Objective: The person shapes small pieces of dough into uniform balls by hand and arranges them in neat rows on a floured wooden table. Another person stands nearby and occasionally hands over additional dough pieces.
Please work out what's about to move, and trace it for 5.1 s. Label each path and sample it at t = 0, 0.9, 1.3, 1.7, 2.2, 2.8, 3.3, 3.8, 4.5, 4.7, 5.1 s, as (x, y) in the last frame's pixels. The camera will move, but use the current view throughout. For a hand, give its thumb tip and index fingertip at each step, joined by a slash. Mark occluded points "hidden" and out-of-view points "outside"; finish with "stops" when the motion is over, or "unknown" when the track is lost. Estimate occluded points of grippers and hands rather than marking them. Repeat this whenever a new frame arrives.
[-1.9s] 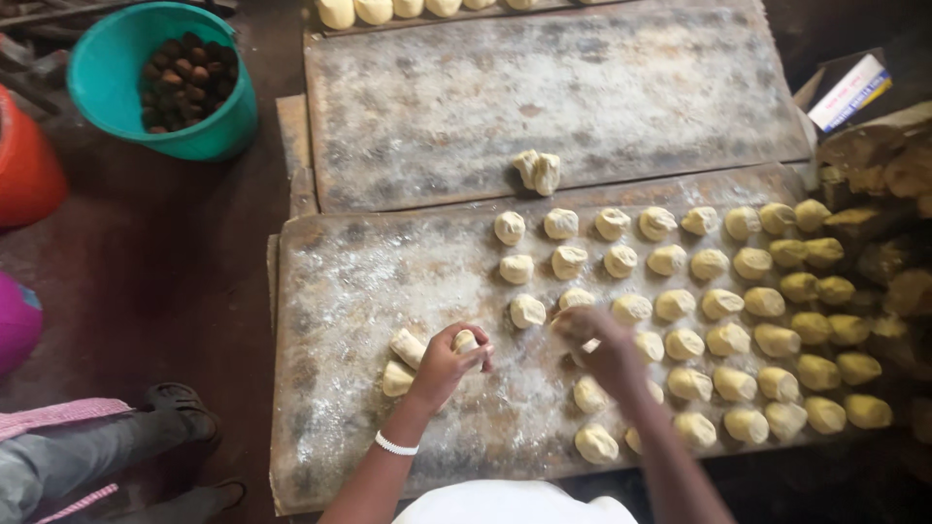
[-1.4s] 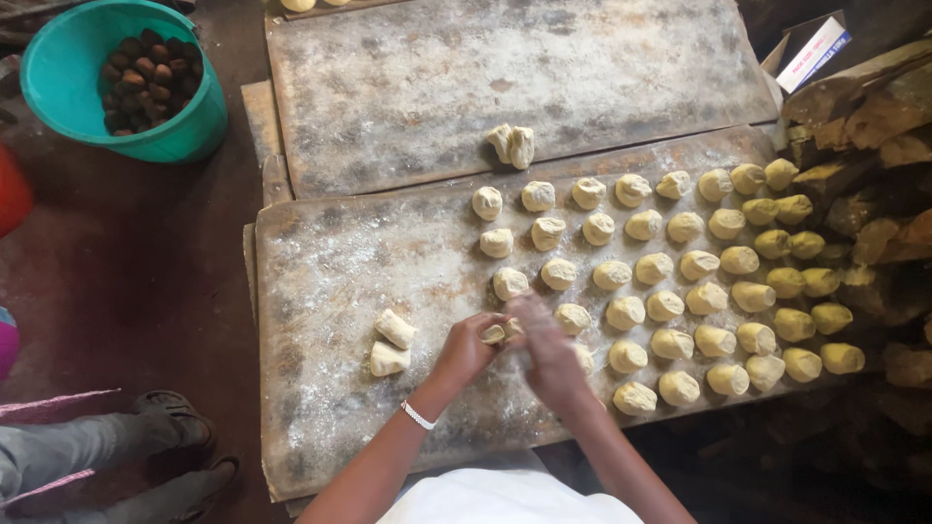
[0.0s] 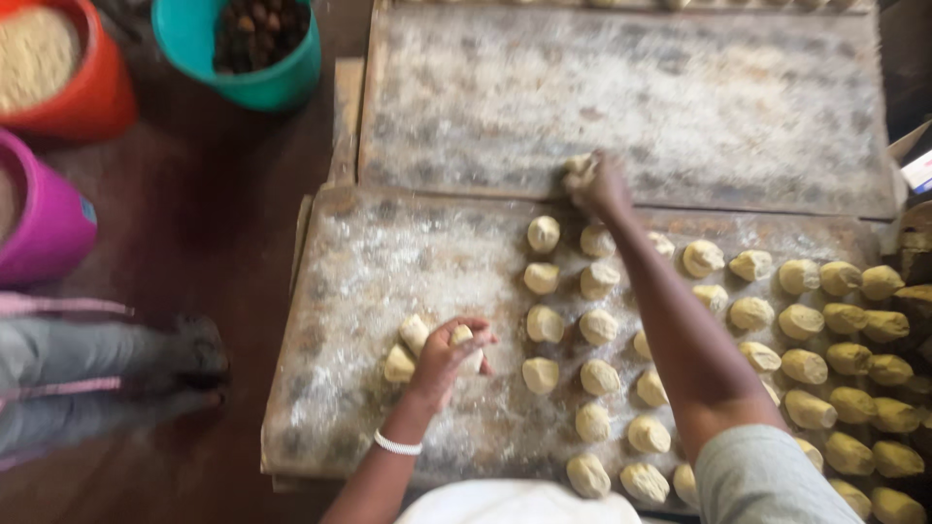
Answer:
small dough piece: (585, 172) (560, 438) (551, 440) (552, 435) (534, 449) (540, 441) stops
small dough piece: (574, 167) (458, 428) (453, 422) (455, 423) (454, 428) (534, 487) (527, 508) (558, 502) (569, 497) (570, 493) (574, 489)
small dough piece: (466, 346) (442, 451) (442, 451) (444, 452) (440, 458) (442, 490) (439, 456) (470, 417) hidden hidden hidden
left hand: (485, 341)/(486, 330) (463, 424)/(471, 409) (465, 429)/(468, 408) (468, 431)/(469, 410) (467, 437)/(471, 418) (467, 466)/(485, 456) (451, 443)/(457, 437) (492, 422)/(494, 407) (544, 321)/(560, 323) (533, 323)/(546, 324) (535, 375)/(555, 367)
right hand: (569, 182)/(592, 162) (553, 437)/(568, 420) (551, 448)/(548, 420) (552, 452)/(553, 417) (523, 452)/(528, 430) (528, 497)/(542, 464) (531, 512)/(534, 480) (563, 510)/(570, 477) (576, 496)/(575, 470) (576, 489)/(575, 464) (578, 488)/(579, 463)

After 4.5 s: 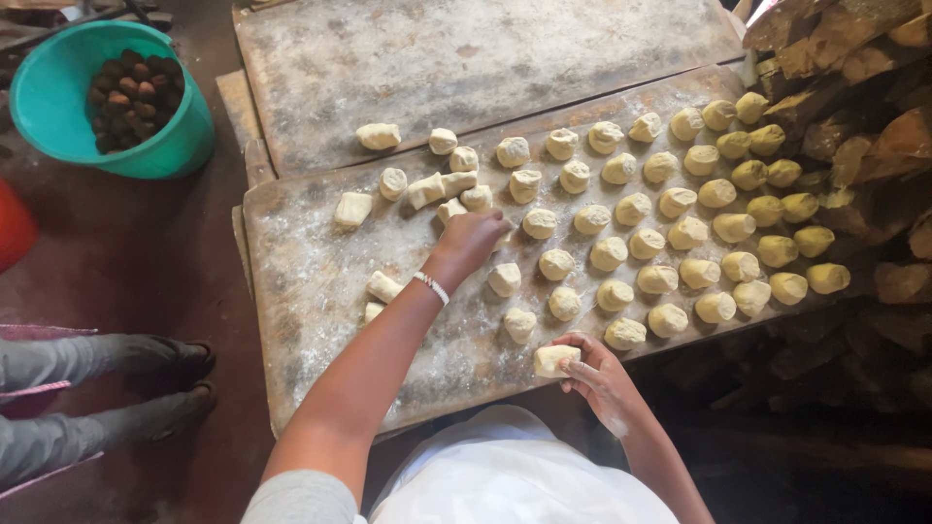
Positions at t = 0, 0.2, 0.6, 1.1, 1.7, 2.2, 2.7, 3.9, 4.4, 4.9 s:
small dough piece: (555, 360) (555, 359) (558, 354) (551, 365) (554, 363) (529, 369) (528, 358) (515, 352) stops
small dough piece: hidden hidden hidden hidden hidden hidden hidden (411, 267) (310, 189) (306, 135)
oblong dough piece: (435, 272) (435, 272) (435, 272) (435, 272) (435, 272) (435, 272) (435, 272) (484, 296) (374, 200) (312, 114)
left hand: (490, 235)/(504, 231) (481, 239)/(493, 236) (498, 284)/(512, 271) (499, 287)/(499, 263) (518, 343)/(533, 319) (515, 341)/(525, 309) (512, 327)/(505, 291) (408, 260)/(418, 251) (312, 187)/(310, 176) (360, 177)/(365, 175)
right hand: (561, 359)/(555, 343) (560, 355)/(554, 341) (562, 354)/(557, 339) (548, 372)/(551, 352) (551, 371)/(557, 350) (527, 385)/(528, 354) (527, 373)/(530, 343) (482, 311)/(479, 286) (373, 221)/(388, 195) (420, 139)/(427, 117)

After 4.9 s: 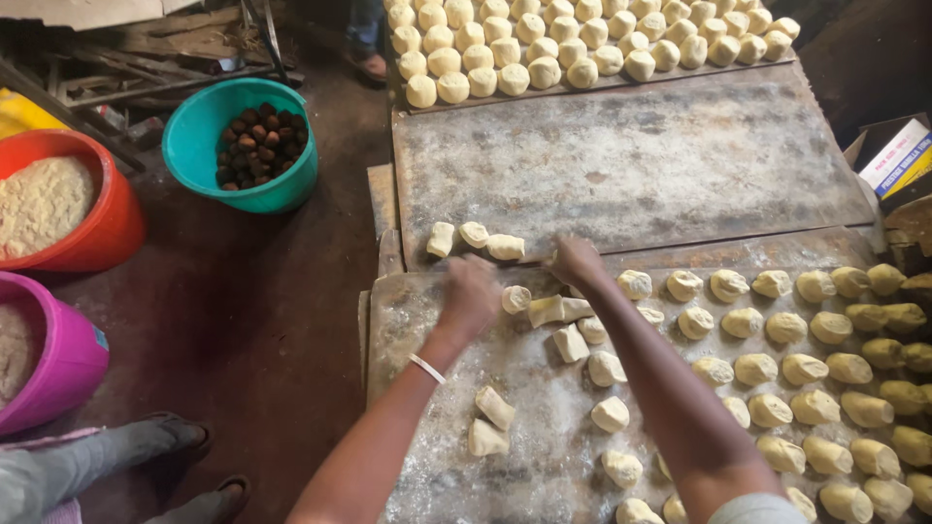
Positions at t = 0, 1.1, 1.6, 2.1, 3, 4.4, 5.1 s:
small dough piece: (561, 256) (532, 228) stops
squarish dough piece: (472, 320) (472, 320) (472, 320) (472, 320) (472, 320) (472, 320) (487, 306)
oblong dough piece: (546, 310) (561, 295) (564, 219) stops
small dough piece: (577, 309) hidden (572, 301) (540, 295) stops
small dough piece: (569, 344) (569, 344) (569, 344) (569, 344) (569, 344) (548, 333) (546, 334)
left hand: (486, 290)/(487, 286) (527, 280)/(537, 274) (574, 322)/(570, 286) (532, 310)/(528, 294) (530, 292)/(529, 284) (540, 335)/(539, 323) (501, 320)/(477, 296)
right hand: (543, 258)/(552, 237) (559, 305)/(548, 288) (575, 217)/(588, 200) (546, 307)/(539, 290) (544, 289)/(541, 280) (547, 342)/(547, 324) (560, 345)/(557, 330)

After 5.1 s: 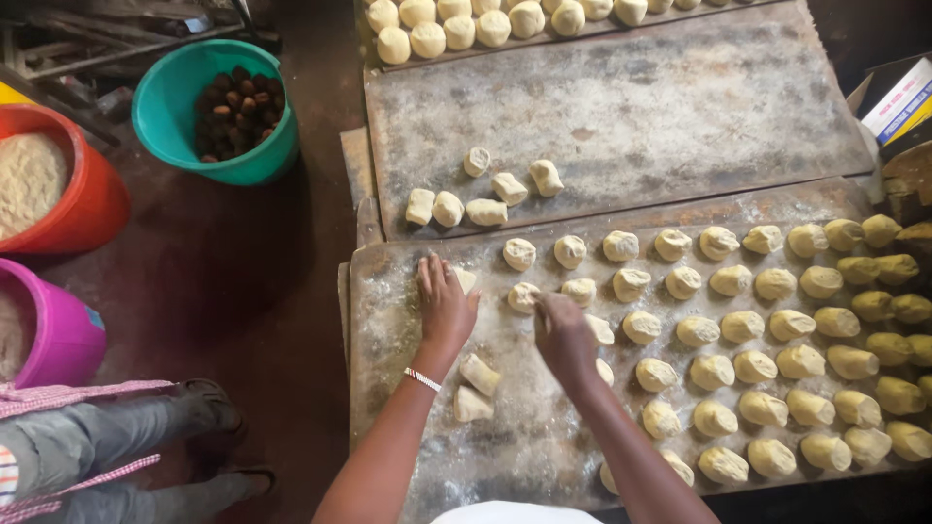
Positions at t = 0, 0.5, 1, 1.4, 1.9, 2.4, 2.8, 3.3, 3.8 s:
squarish dough piece: (460, 281) (532, 356) (530, 350) (523, 350) (533, 350) stops
cut dough piece: (479, 374) hidden hidden hidden (472, 389) (497, 387) (523, 392) (500, 382) (546, 435)
cut dough piece: (472, 405) (472, 405) (472, 405) (472, 405) (476, 422) (541, 398) (553, 404) (536, 400) (536, 400)
left hand: (477, 294)/(451, 271) (522, 369)/(528, 341) (519, 352)/(522, 339) (518, 349)/(520, 339) (476, 396)/(467, 375) (519, 399)/(513, 377) (539, 404)/(537, 389) (520, 392)/(518, 371) (516, 454)/(525, 428)
right hand: (535, 315)/(531, 300) (527, 374)/(531, 339) (525, 358)/(525, 336) (524, 354)/(525, 333) (476, 449)/(490, 412) (545, 413)/(544, 389) (547, 412)/(547, 390) (565, 414)/(563, 395) (554, 462)/(563, 433)

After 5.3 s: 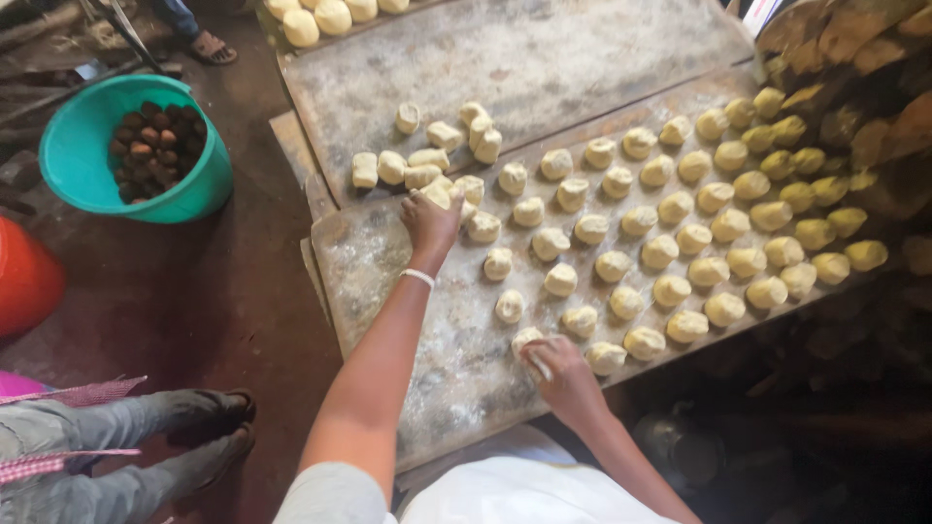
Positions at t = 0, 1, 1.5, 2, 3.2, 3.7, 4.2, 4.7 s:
oblong dough piece: (440, 189) (455, 345) (567, 384) (543, 396) stops
oblong dough piece: (443, 196) (442, 381) (455, 396) (455, 419) (504, 422) (490, 422) (491, 422) hidden
oblong dough piece: (430, 194) (419, 386) (434, 407) (435, 434) (395, 432) (386, 438) (410, 435) (462, 413)
oblong dough piece: hidden (422, 359) (427, 375) (427, 396) (420, 437) (414, 441) (438, 436) (432, 426)
left hand: (462, 193)/(414, 194) (400, 374)/(429, 349) (409, 383)/(430, 360) (412, 407)/(430, 384) (418, 434)/(415, 406) (413, 437)/(409, 410) (430, 430)/(433, 399) (434, 424)/(443, 378)
right hand: (534, 369)/(525, 351) (458, 361)/(438, 332) (561, 393)/(558, 364) (549, 403)/(536, 381) (515, 439)/(509, 406) (506, 435)/(494, 410) (505, 437)/(491, 406) (465, 416)/(474, 385)

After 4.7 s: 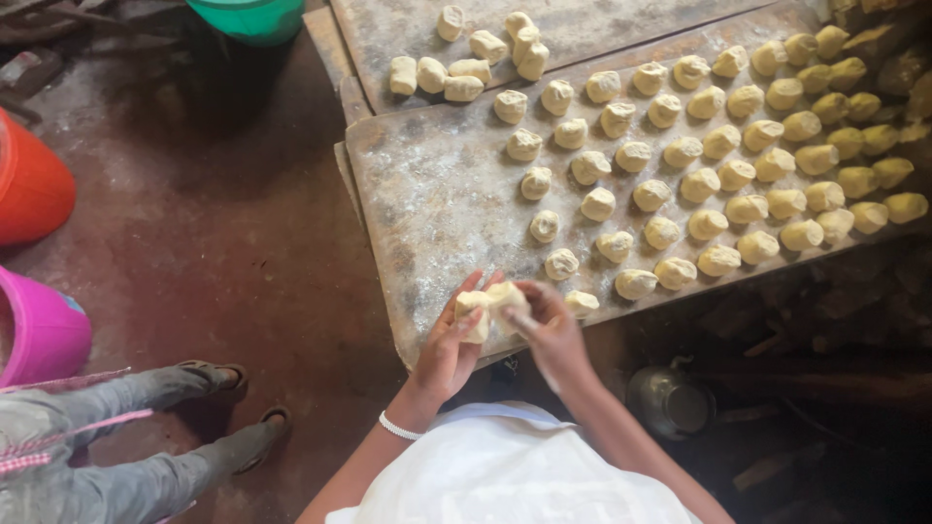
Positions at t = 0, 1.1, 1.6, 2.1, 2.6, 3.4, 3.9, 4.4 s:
oblong dough piece: (505, 301) (512, 280) stops
oblong dough piece: (472, 314) (442, 306) (450, 308) (486, 273) (501, 247) (503, 245) (492, 251) (492, 251)
left hand: (476, 310)/(482, 274) (447, 305)/(447, 280) (451, 304)/(455, 279) (440, 290)/(460, 262) (505, 292)/(507, 272) (487, 251)/(489, 241) (470, 205)/(470, 197) (478, 105)/(477, 95)
right hand: (503, 309)/(511, 285) (516, 287)/(507, 269) (513, 289)/(507, 266) (480, 292)/(486, 259) (518, 254)/(497, 225) (502, 255)/(501, 231) (523, 201)/(516, 178) (528, 58)/(541, 23)

